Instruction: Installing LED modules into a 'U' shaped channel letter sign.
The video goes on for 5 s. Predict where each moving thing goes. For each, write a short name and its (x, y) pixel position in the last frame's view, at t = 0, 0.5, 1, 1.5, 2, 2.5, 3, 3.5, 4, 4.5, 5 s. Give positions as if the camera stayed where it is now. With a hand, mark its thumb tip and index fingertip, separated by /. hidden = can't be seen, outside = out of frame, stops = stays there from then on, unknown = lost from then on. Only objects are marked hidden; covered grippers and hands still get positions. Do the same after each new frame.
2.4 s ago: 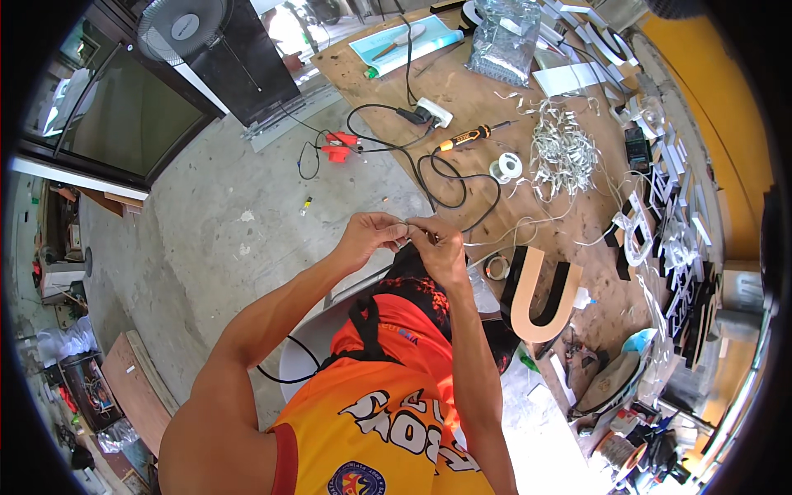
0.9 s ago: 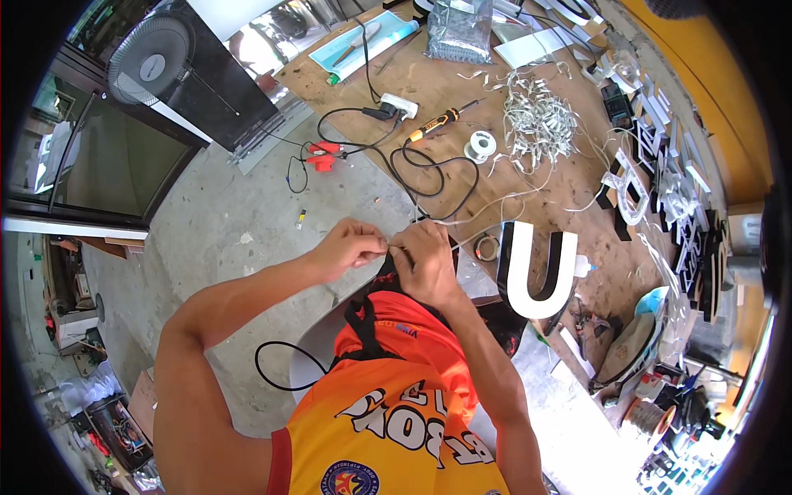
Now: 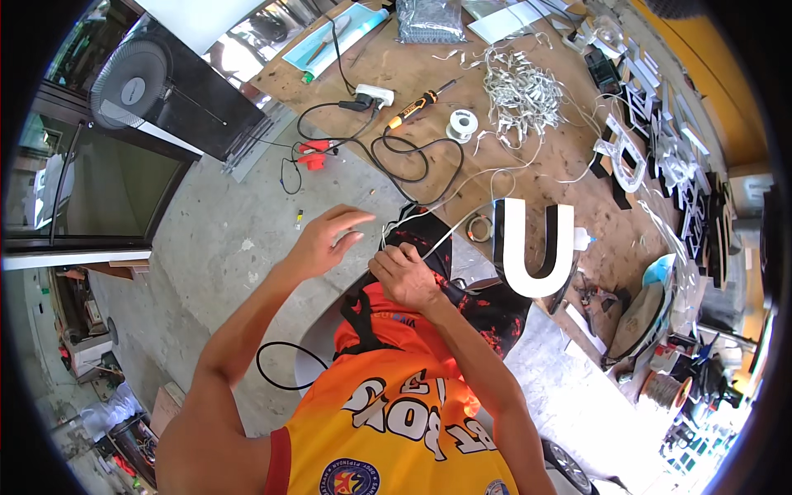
brown protective paper film: (536, 285) (536, 285) (536, 285) (536, 285) (519, 272) (514, 273) (511, 275) (515, 274) (524, 261) (557, 281) (546, 315)
thin white lead wire: (443, 236) (449, 233) (451, 219) stops
left hand: (361, 233)/(368, 216) (377, 236)/(371, 230) (341, 210)/(340, 206) (502, 234)/(500, 203) (509, 237)/(504, 200) (510, 237)/(503, 199) (514, 234)/(507, 196) (514, 241)/(506, 204) (507, 223)/(508, 203) (531, 293)/(529, 290) (547, 350)/(551, 342)
right hand: (380, 276)/(375, 263) (390, 273)/(382, 260) (422, 288)/(422, 271) (512, 201)/(516, 202) (509, 203)/(512, 210) (514, 202)/(516, 210) (509, 196)/(515, 203) (522, 202)/(521, 213) (505, 279)/(514, 264) (503, 286)/(525, 268) (501, 290)/(549, 275)

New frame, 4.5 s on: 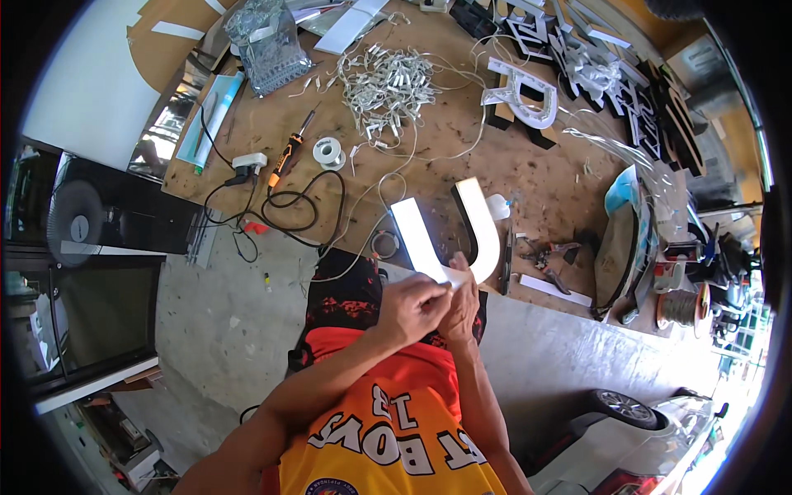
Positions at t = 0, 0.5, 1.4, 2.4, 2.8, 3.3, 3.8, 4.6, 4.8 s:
U-shaped illuminated channel letter: (448, 238) (445, 240) (450, 239) (428, 242) (434, 241) (432, 239) (433, 241) (433, 241) (439, 240)
brown protective paper film: (455, 276) (475, 307) (488, 281) (444, 312) (452, 318) (470, 323) stops
left hand: (449, 291)/(445, 290) (492, 342)/(493, 334) (471, 286)/(471, 279) (473, 326)/(475, 314) (483, 338)/(487, 328) (507, 348)/(513, 337) (511, 348)/(518, 338) (508, 350)/(514, 340) (510, 359)/(515, 349)
right hand: (436, 286)/(449, 261) (432, 293)/(474, 260) (449, 294)/(462, 268) (435, 303)/(442, 293) (434, 293)/(437, 278) (438, 303)/(437, 284) (448, 300)/(443, 277) (438, 293)/(428, 284) (440, 293)/(433, 289)

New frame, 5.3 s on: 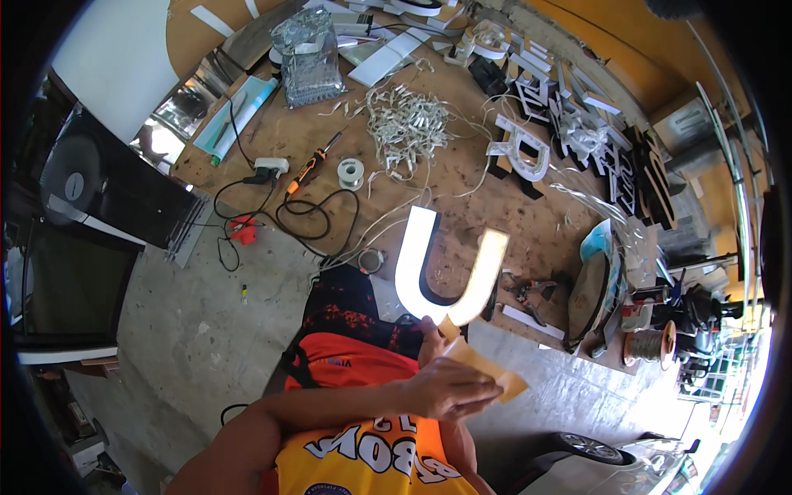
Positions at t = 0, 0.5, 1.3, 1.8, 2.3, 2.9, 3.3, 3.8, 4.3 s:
U-shaped illuminated channel letter: (448, 272) (579, 239) (640, 264) (651, 299) (678, 410) (675, 378) (655, 435) (658, 380) (571, 245)
brown protective paper film: (468, 353) (527, 399) (523, 451) (505, 474) outside outside outside outside (526, 373)
left hand: (490, 402)/(496, 392) (496, 479)/(515, 478) outside outside outside outside outside outside (406, 334)/(406, 303)
right hand: (429, 323)/(441, 320) (501, 294)/(519, 298) (561, 317)/(577, 307) (472, 281)/(509, 247) (509, 353)/(552, 309) (483, 376)/(518, 345) (183, 328)/(198, 265) (240, 301)/(277, 229) (513, 321)/(542, 309)

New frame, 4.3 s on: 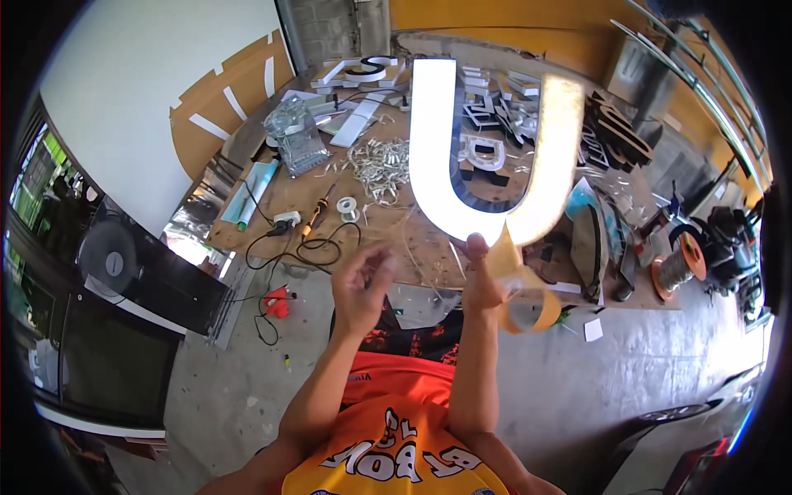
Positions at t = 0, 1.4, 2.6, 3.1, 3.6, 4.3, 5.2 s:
U-shaped illuminated channel letter: (493, 158) (443, 232) (446, 261) (442, 247) (445, 257) stops
brown protective paper film: (520, 282) (477, 292) (480, 302) (450, 313) (429, 293) (431, 293) (422, 271)
thin white lead wire: (408, 254) (342, 239) (381, 209) stops
left hand: (396, 266)/(391, 245) (304, 286)/(298, 293) (454, 328)/(458, 305) (442, 296)/(439, 285) (414, 281)/(410, 278) (421, 279)/(425, 263) (414, 252)/(421, 245)
right hand: (479, 233)/(505, 223) (439, 282)/(449, 278) (474, 323)/(470, 319) (455, 307)/(460, 284) (441, 319)/(447, 286) (430, 323)/(431, 290) (430, 323)/(436, 287)

